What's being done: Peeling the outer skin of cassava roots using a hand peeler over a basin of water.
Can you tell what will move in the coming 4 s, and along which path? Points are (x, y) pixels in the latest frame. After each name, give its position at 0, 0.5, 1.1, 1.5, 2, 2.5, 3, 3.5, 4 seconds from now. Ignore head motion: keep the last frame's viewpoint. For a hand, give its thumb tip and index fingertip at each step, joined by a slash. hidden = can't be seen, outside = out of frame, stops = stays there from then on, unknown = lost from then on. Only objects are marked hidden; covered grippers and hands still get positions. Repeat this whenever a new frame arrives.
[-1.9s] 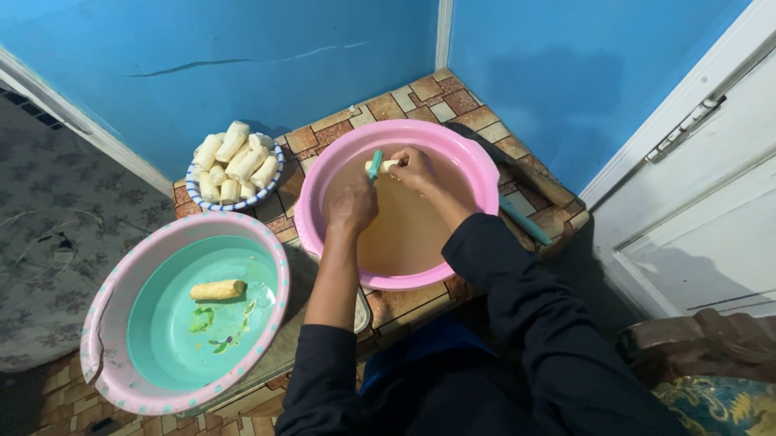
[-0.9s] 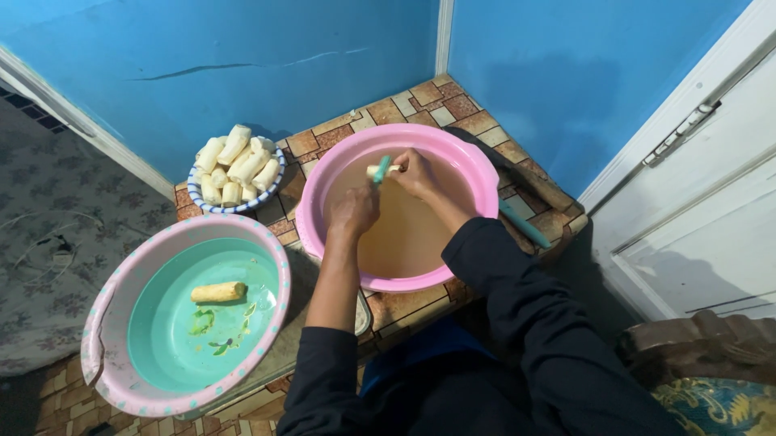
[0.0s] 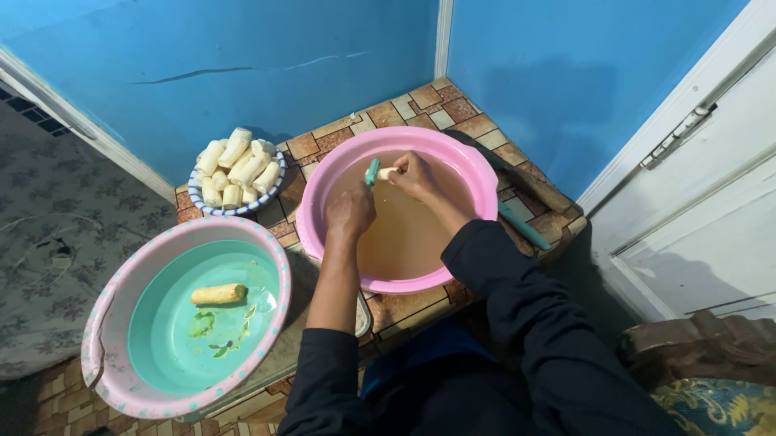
small white cassava piece: (384, 173) (382, 172) (394, 178) (400, 183) (392, 182) stops
right hand: (388, 176)/(395, 167) (389, 174)/(396, 166) (392, 164)/(393, 157) (395, 165)/(391, 166) (389, 181)/(395, 163) (391, 174)/(387, 176) (389, 176)/(387, 181) (388, 175)/(389, 178) (387, 178)/(389, 185)

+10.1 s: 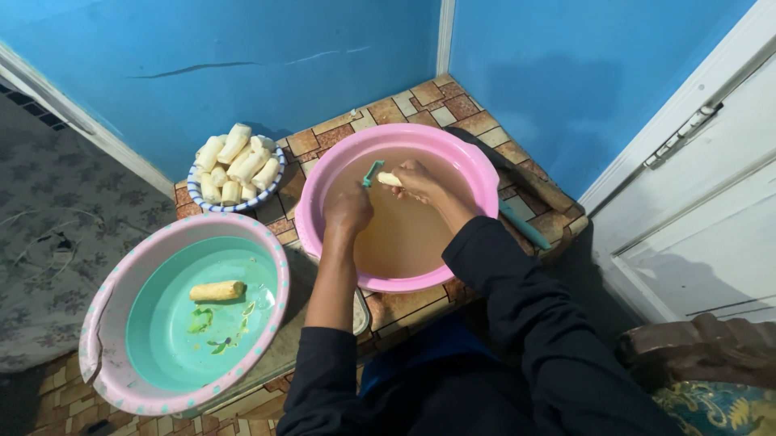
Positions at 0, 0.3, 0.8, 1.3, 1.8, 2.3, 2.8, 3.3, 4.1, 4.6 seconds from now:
left hand: (362, 195)/(360, 192) (364, 196)/(360, 193) (365, 195)/(364, 187) (365, 193)/(360, 189) (363, 193)/(354, 178) (369, 190)/(365, 190) (364, 188)/(367, 185) (367, 196)/(361, 191) (368, 197)/(363, 189) (374, 197)/(369, 188)

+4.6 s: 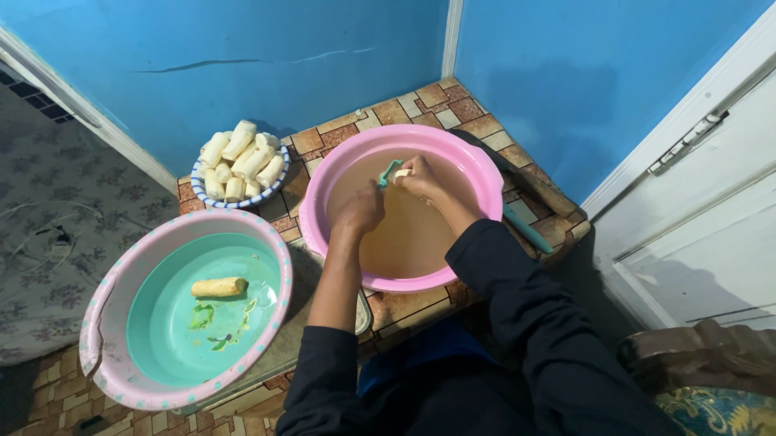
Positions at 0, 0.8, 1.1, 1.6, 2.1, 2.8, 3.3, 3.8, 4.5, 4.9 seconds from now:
teal hand peeler: (388, 172) (367, 179) (368, 173) (380, 169) (379, 174) (387, 172) (386, 173) (377, 176) (389, 171) (377, 172)
left hand: (377, 196)/(372, 187) (363, 200)/(355, 191) (362, 194)/(355, 186) (370, 190)/(369, 191) (370, 193)/(369, 195) (375, 197)/(368, 196) (374, 209)/(367, 190) (370, 195)/(366, 194) (375, 196)/(371, 185) (369, 193)/(367, 196)

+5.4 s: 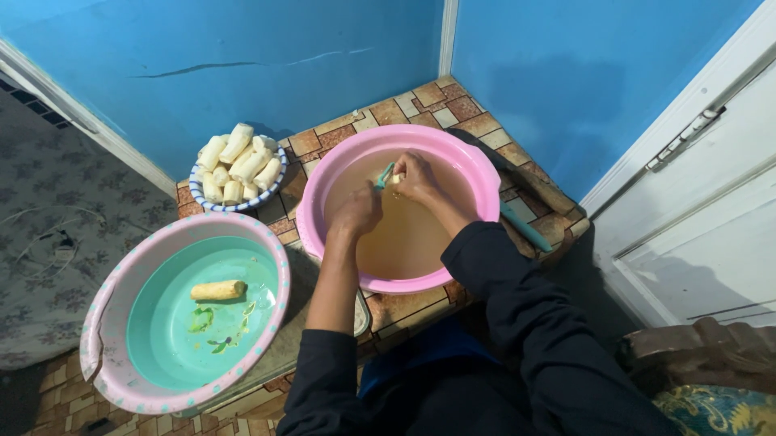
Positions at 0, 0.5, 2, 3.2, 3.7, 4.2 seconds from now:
small white cassava piece: (396, 178) (390, 178) (391, 172) (391, 171) (387, 172) (381, 174)

